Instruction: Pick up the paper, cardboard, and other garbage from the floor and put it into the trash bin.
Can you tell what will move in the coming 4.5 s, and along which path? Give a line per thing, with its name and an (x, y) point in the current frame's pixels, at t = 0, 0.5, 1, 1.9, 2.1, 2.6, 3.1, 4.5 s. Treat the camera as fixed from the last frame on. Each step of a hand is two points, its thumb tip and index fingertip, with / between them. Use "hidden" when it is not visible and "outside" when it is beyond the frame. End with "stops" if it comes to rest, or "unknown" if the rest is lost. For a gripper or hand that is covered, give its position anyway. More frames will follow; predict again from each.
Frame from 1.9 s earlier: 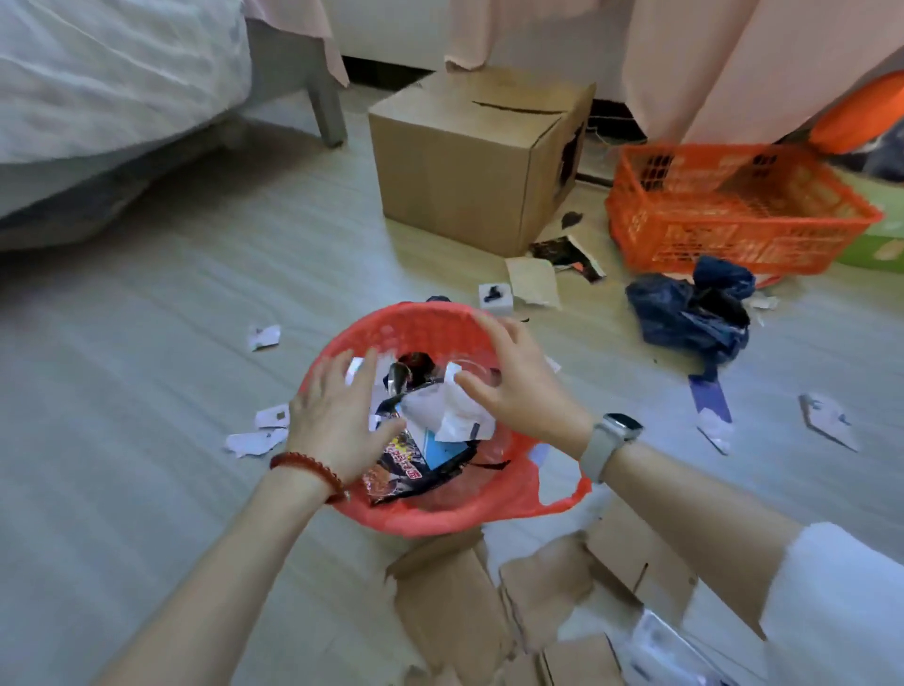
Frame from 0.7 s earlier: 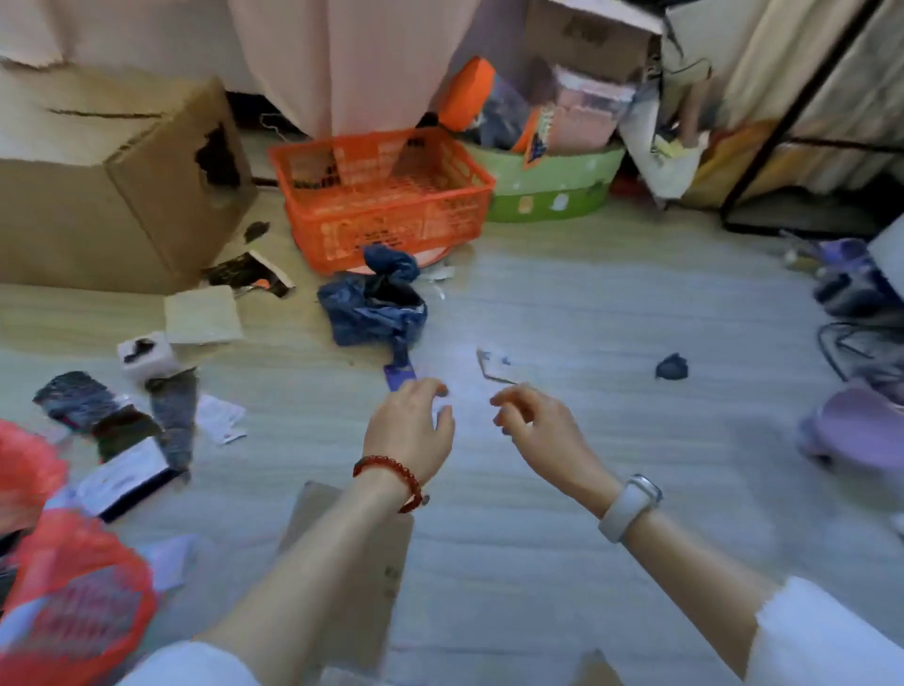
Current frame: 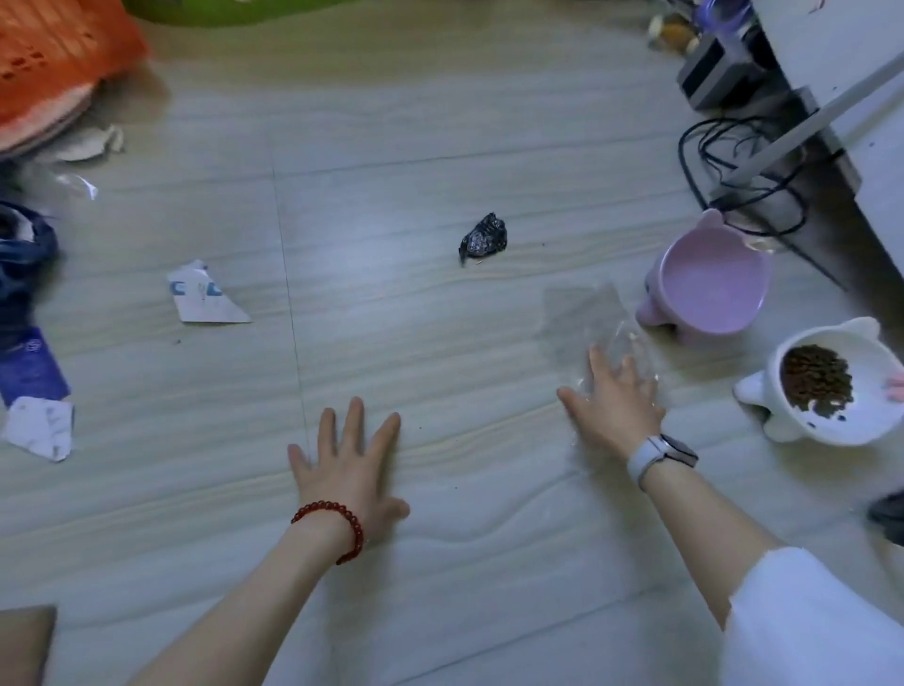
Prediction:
clear plastic bag: (600, 354) (418, 421) (350, 469) (245, 426) (245, 423) (85, 479) (73, 502) hidden
small crumpled black scrap: (484, 238) (484, 238) (484, 238) (355, 258) (183, 263) (161, 318) (165, 380) hidden
blue card: (31, 368) (31, 368) (31, 368) (31, 368) (31, 368) (31, 368) (29, 411) hidden
left hand: (408, 497)/(393, 408) (404, 439)/(400, 363) (372, 453)/(336, 404) (218, 433)/(232, 373) (218, 431)/(237, 382) (75, 471)/(73, 391) (46, 493)/(52, 454) unknown
right hand: (564, 388)/(596, 344) (469, 434)/(417, 414) (369, 394)/(350, 377) (371, 267)/(356, 245) (211, 278)/(191, 259) (178, 329)/(156, 300) (177, 381)/(176, 373) unknown

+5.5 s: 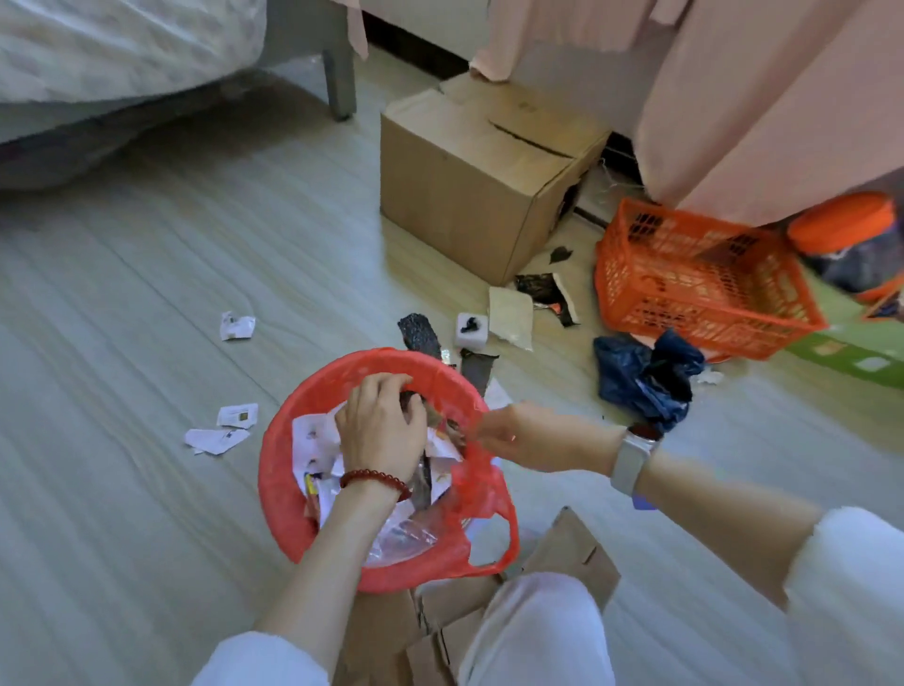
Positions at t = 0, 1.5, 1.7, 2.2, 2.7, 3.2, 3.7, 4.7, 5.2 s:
blue card: (644, 501) (705, 404) (738, 405) (671, 422) (673, 433) (700, 441) (695, 428) (680, 460) (650, 469)
crumpled blue plastic bag: (647, 375) (647, 375) (646, 380) (600, 398) (595, 424) (614, 421) (621, 422) (584, 444) (588, 445)
small clear wrapper: (690, 389) (690, 389) (690, 389) (673, 386) (670, 400) (699, 404) (695, 393) (667, 420) (664, 426)
torn white receipt: (708, 376) (708, 376) (708, 376) (708, 376) (708, 376) (708, 376) (679, 385) (659, 412) (654, 421)
left hand: (412, 396)/(412, 378) (675, 391)/(649, 350) (706, 394)/(693, 337) (643, 432)/(640, 390) (620, 442)/(622, 420) (649, 431)/(649, 419) (645, 428)/(664, 404) (618, 453)/(615, 417) (618, 444)/(607, 406)
right hand: (482, 435)/(475, 439) (724, 394)/(725, 394) (754, 390)/(760, 394) (674, 397)/(675, 396) (671, 408)/(674, 386) (698, 409)/(696, 382) (700, 397)/(699, 376) (672, 424)/(664, 406) (670, 430)/(660, 414)

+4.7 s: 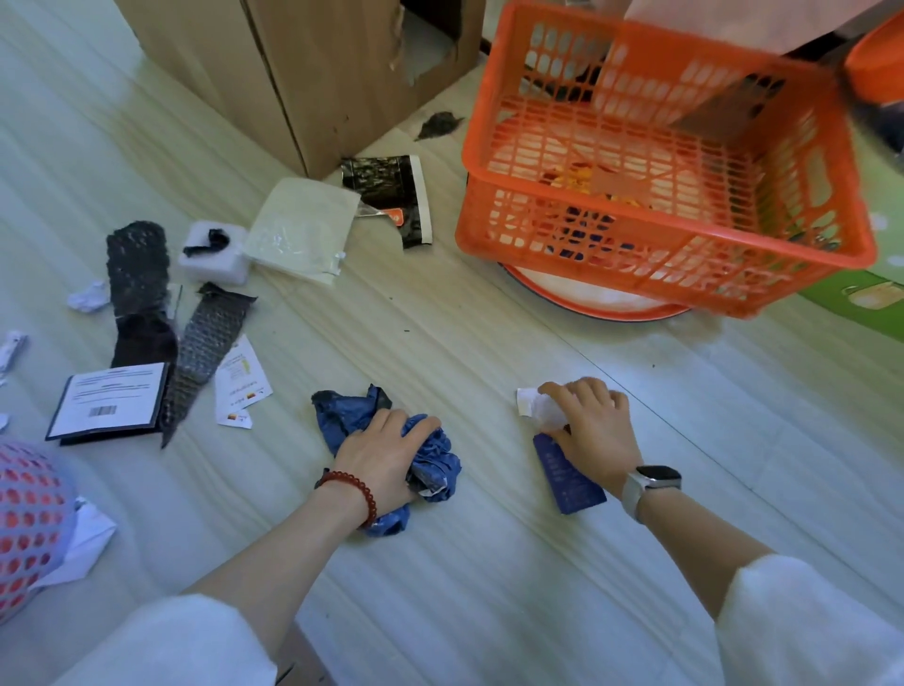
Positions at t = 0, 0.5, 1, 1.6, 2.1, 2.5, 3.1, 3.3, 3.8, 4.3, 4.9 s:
blue card: (568, 474) (511, 487) (122, 329) outside stops
crumpled blue plastic bag: (388, 450) (369, 461) outside outside outside outside stops
small clear wrapper: (549, 413) (525, 430) outside hidden hidden hidden hidden hidden hidden hidden hidden
torn white receipt: (531, 402) (504, 423) outside hidden hidden hidden hidden hidden hidden hidden hidden
left hand: (425, 476)/(440, 411) (408, 469)/(406, 398) outside outside outside outside unknown
right hand: (550, 424)/(544, 390) (531, 439)/(520, 410) (44, 221)/(24, 131) outside outside outside unknown

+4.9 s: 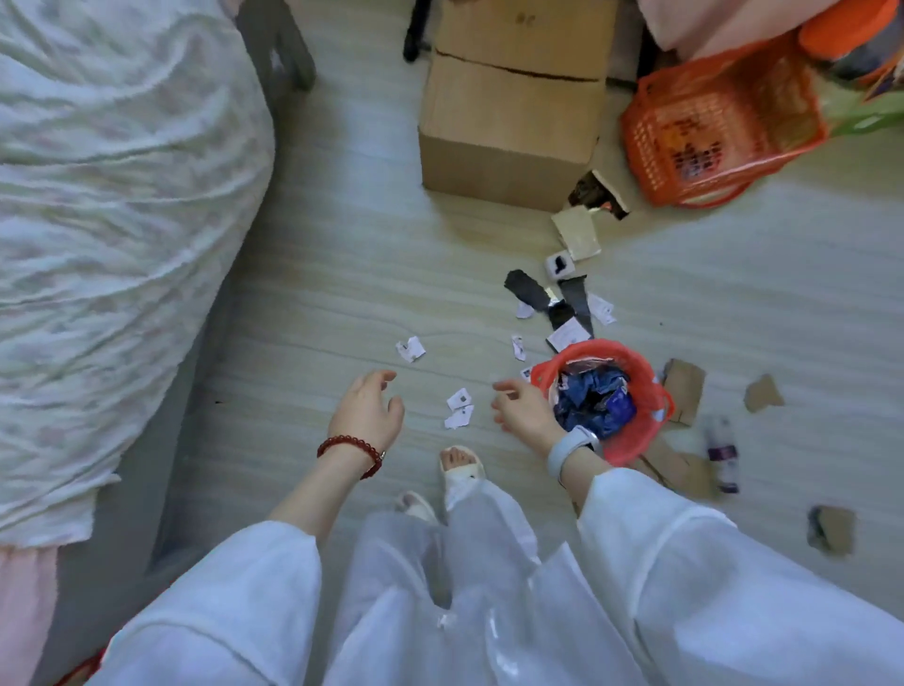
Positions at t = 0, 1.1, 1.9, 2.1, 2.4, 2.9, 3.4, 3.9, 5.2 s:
creased white paper scrap: (411, 348) (413, 357) (595, 385) (579, 395) stops
pair of white paper scraps: (459, 409) (446, 412) (603, 416) (595, 416) (596, 413) stops
oblong black bubble wrap piece: (527, 289) (527, 289) (527, 289) (527, 289) (530, 295) (536, 304) (523, 307) (520, 309) (539, 306)
crumpled white paper wad: (524, 310) (524, 310) (524, 310) (524, 310) (524, 310) (524, 310) (526, 353) (515, 339) (532, 333)
printed white paper strip: (518, 347) (518, 347) (518, 347) (518, 347) (518, 347) (518, 347) (515, 341) (497, 336) (514, 331)
colorful black snack wrapper: (559, 311) (559, 311) (559, 311) (559, 311) (559, 311) (559, 311) (559, 311) (543, 316) (529, 315)
left hand: (392, 399)/(389, 377) (405, 353)/(413, 350) (583, 390)/(607, 379) (580, 392)/(607, 377) (582, 332)/(590, 326) (532, 309)/(550, 299) (511, 306)/(525, 312) (519, 309)/(527, 307) (544, 305)/(549, 307)
right hand: (503, 399)/(495, 392) (454, 433)/(454, 411) (592, 411)/(606, 411) (601, 423)/(624, 421) (613, 386)/(617, 376) (506, 333)/(512, 329) (521, 347)/(533, 350) (511, 342)/(519, 339) (526, 330)/(538, 323)

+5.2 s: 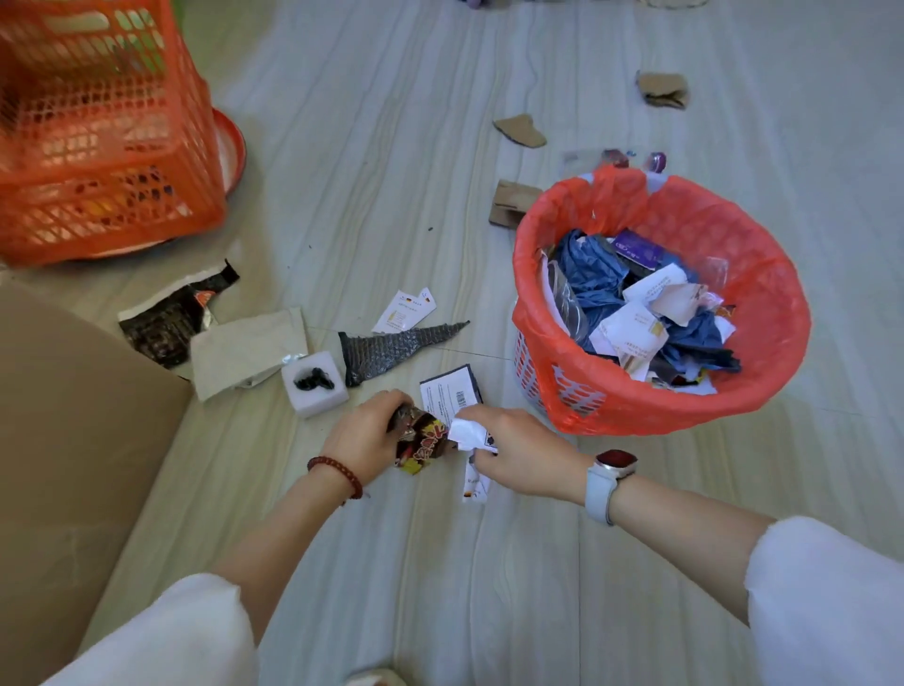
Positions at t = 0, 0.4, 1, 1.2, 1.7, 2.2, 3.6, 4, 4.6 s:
trash bin with red liner: (657, 304) (657, 304) (657, 304) (657, 304) (657, 304) (657, 304) (657, 304) (657, 304) (703, 338)
oblong black bubble wrap piece: (403, 420) (492, 216) (639, 285) (623, 295) (627, 285) (632, 273) (632, 273) hidden hidden
crumpled white paper wad: (470, 434) (684, 230) hidden hidden hidden hidden hidden hidden hidden
printed white paper strip: (476, 481) (642, 287) hidden hidden hidden hidden hidden hidden hidden
colorful black snack wrapper: (421, 441) (533, 281) (608, 299) (629, 304) (679, 316) (679, 316) (679, 316) hidden hidden
white foam block: (314, 383) (314, 383) (314, 383) (314, 383) (321, 372) (328, 360) (317, 295) (624, 253) (692, 326)
flat black box with white label: (449, 395) (449, 395) (449, 395) (449, 395) (449, 395) (449, 395) (393, 408) (683, 290) (745, 268)
left hand: (404, 408)/(409, 396) (518, 214)/(523, 217) (587, 247)/(576, 196) (556, 274)/(527, 217) (497, 251)/(484, 196) (338, 377)/(322, 337) (356, 307)/(284, 247) (658, 256)/(615, 181) (613, 293)/(603, 257)
right hand: (475, 448)/(451, 420) (671, 254)/(646, 203) (644, 275)/(631, 224) (581, 339)/(582, 271) (594, 292)/(584, 236) (399, 358)/(387, 336) (403, 403)/(417, 399) (714, 261)/(708, 254) (744, 299)/(710, 302)

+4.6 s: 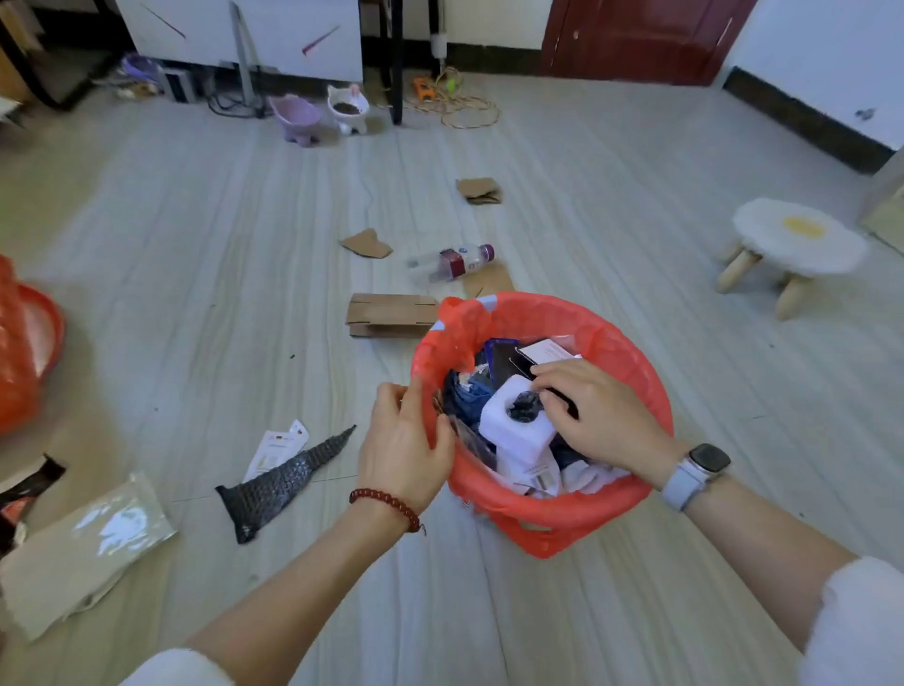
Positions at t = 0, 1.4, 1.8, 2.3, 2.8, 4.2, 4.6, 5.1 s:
trash bin with red liner: (540, 417) (487, 459) stops
flat black box with white label: (540, 362) hidden hidden hidden hidden hidden hidden (525, 381)
triangular black bubble wrap piece: (280, 485) (224, 509) (68, 557) (68, 557) (109, 557) (180, 600) (177, 619) (143, 440)
white printed paper labels: (277, 450) (277, 450) (214, 512) (220, 536) hidden (316, 533) (313, 538) (332, 446)
folded white paper piece: hidden (340, 449) (300, 457) (283, 462) (298, 484) hidden hidden hidden
translucent white pouch: (85, 554) (85, 554) (111, 520) (197, 535) (200, 544) (207, 663) (212, 651) (274, 341)
black wrapper with white edge: (25, 502) (25, 502) outside (60, 537) (119, 512) (185, 623) (200, 610) (226, 372)
left hand: (442, 410)/(429, 376) (265, 561)/(261, 531) (104, 506)/(37, 484) (157, 540)/(127, 509) (174, 557)/(105, 510) (181, 634)/(187, 604) (164, 653)/(150, 629) (225, 400)/(221, 403)
right hand: (544, 391)/(530, 390) (280, 491)/(300, 440) (208, 556)/(236, 469) (228, 547)/(226, 485) (233, 574)/(245, 497) (317, 554)/(292, 552) (319, 562)/(295, 561) (348, 372)/(319, 357)

